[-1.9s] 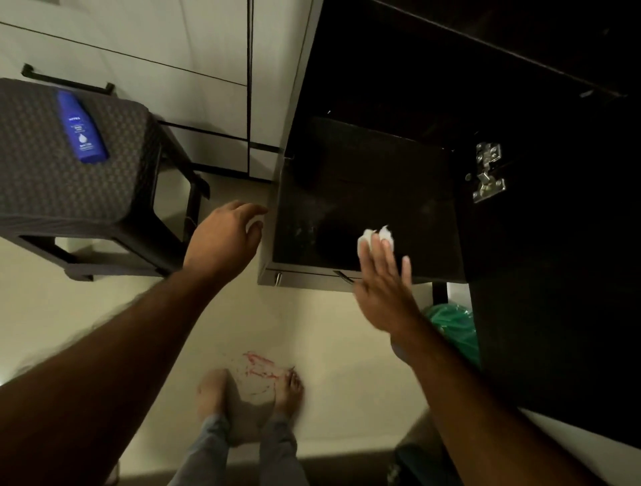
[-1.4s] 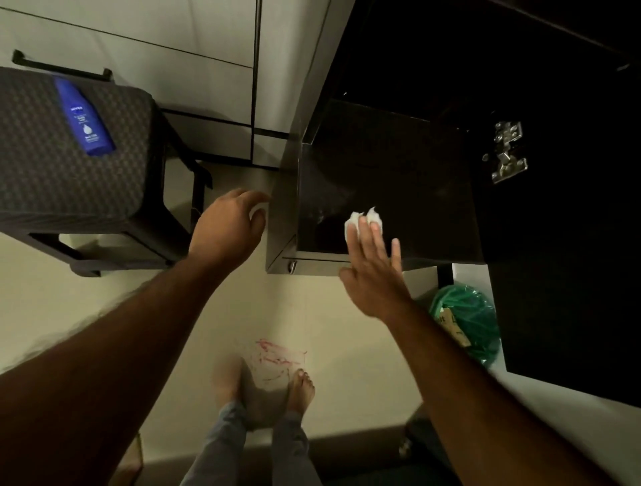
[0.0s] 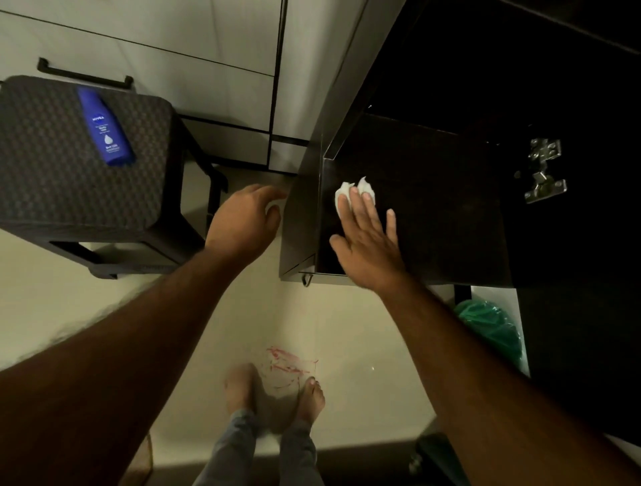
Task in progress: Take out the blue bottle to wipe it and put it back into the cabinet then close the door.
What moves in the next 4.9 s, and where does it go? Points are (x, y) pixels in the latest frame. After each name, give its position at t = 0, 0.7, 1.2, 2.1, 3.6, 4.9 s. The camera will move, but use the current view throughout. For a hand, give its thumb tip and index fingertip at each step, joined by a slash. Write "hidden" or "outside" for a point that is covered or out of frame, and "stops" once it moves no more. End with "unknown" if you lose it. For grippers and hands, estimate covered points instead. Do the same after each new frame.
white crumpled tissue: (355, 193) (338, 191) (373, 251) (503, 243) (485, 159) hidden
left hand: (277, 202)/(283, 186) (265, 213)/(272, 197) (319, 226)/(325, 207) (402, 240)/(405, 224) (416, 208)/(420, 191) (403, 181)/(411, 167)
right hand: (335, 232)/(344, 190) (310, 226)/(326, 185) (350, 294)/(361, 248) (472, 264)/(500, 237) (482, 165)/(486, 154) (495, 93)/(525, 53)

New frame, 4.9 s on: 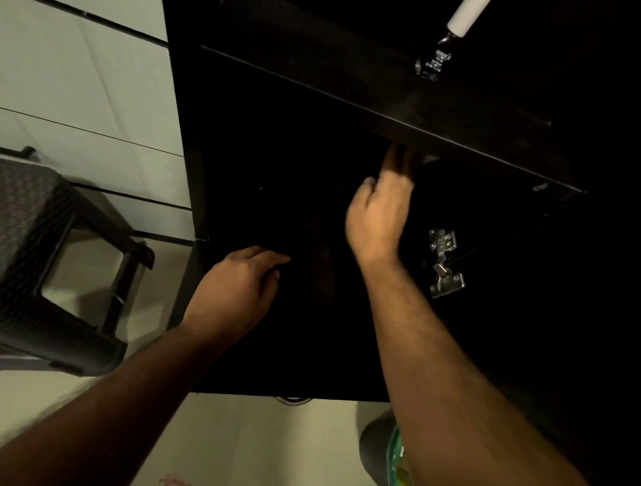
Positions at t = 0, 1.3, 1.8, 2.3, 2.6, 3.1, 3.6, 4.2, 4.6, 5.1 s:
white crumpled tissue: hidden (341, 180) hidden hidden hidden (230, 132) (281, 236) (378, 276) (301, 380) (178, 351)
left hand: (276, 270)/(290, 253) (198, 256)/(215, 237) (165, 258)/(184, 238) (159, 252)/(178, 233) (151, 263)/(170, 243) (154, 277)/(176, 253) (196, 288)/(212, 266) (261, 299)/(275, 278) (208, 376)/(224, 349) (116, 346)/(137, 327)
right hand: (373, 182)/(396, 148) (346, 178)/(351, 168) unknown

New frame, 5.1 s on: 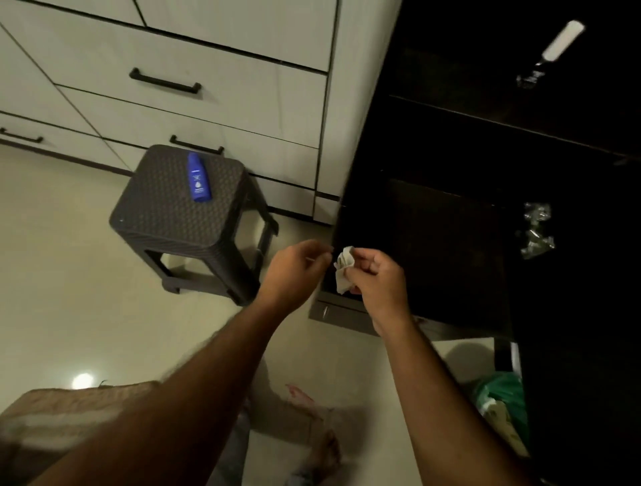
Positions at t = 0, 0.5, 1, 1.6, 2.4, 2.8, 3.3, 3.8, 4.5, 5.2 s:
white crumpled tissue: (345, 269) (204, 213) (168, 205) (163, 203) stops
blue Nivea bottle: (198, 177) (198, 177) (198, 177) (200, 176) (241, 191) (353, 233) (452, 207) (455, 186) stops
left hand: (329, 253)/(333, 247) (186, 200)/(190, 199) (143, 197)/(145, 194) (184, 177)/(183, 175) (229, 199)/(229, 190) (339, 247)/(341, 235) (430, 219)/(434, 202) (437, 194)/(438, 177) (427, 201)/(424, 183) (601, 179)/(605, 43)
right hand: (345, 268)/(348, 249) (196, 213)/(199, 209) (164, 200)/(164, 198) (207, 175)/(212, 171) (241, 202)/(250, 187) (357, 247)/(363, 230) (445, 226)/(459, 213) (453, 201)/(463, 186) (466, 213)/(483, 195) (580, 184)/(607, 145)

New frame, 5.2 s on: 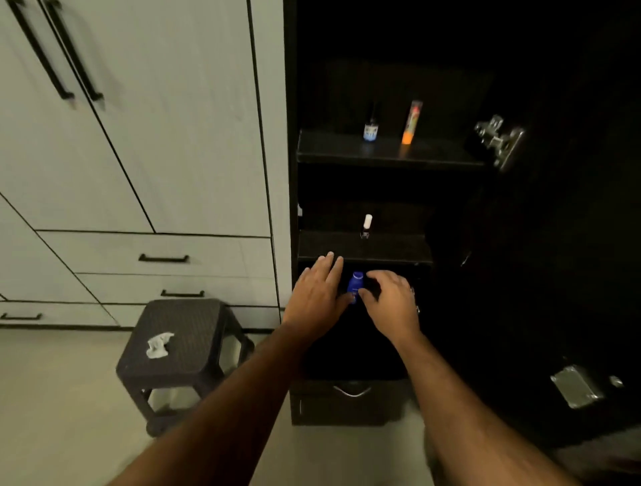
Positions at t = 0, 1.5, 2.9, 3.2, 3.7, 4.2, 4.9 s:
dark mirrored cabinet door: (551, 251) (551, 251) (459, 142) (435, 114) (426, 94) (431, 88) (419, 90)
left hand: (352, 290)/(340, 252) outside (357, 240)/(360, 211) (311, 194)/(310, 175) (294, 159)/(270, 130) (293, 145)/(270, 125) (290, 148)/(281, 128)
right hand: (362, 289)/(367, 273) outside (365, 268)/(368, 269) (321, 229)/(324, 234) (302, 200)/(308, 208) (300, 187)/(306, 197) (302, 186)/(304, 194)

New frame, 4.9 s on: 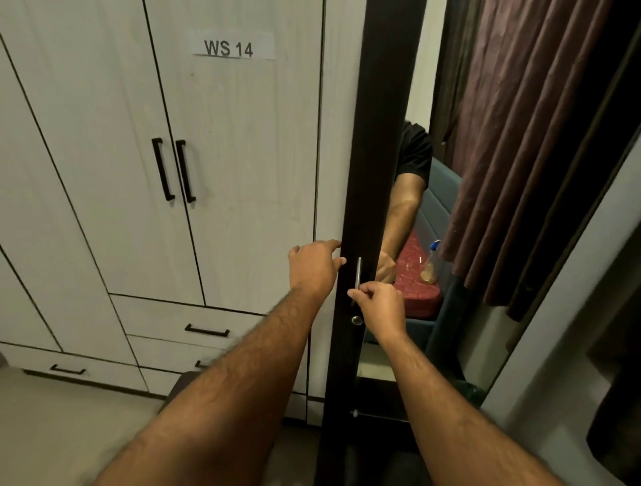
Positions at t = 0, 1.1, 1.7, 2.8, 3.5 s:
white crumpled tissue: hidden (173, 399) (184, 415) outside outside
dark mirrored cabinet door: (461, 210) (323, 381) stops
left hand: (343, 255)/(336, 238) (172, 406)/(173, 406) (183, 415)/(177, 414) outside outside
right hand: (350, 290)/(352, 296) (205, 412)/(210, 407) (190, 426)/(198, 415) outside outside

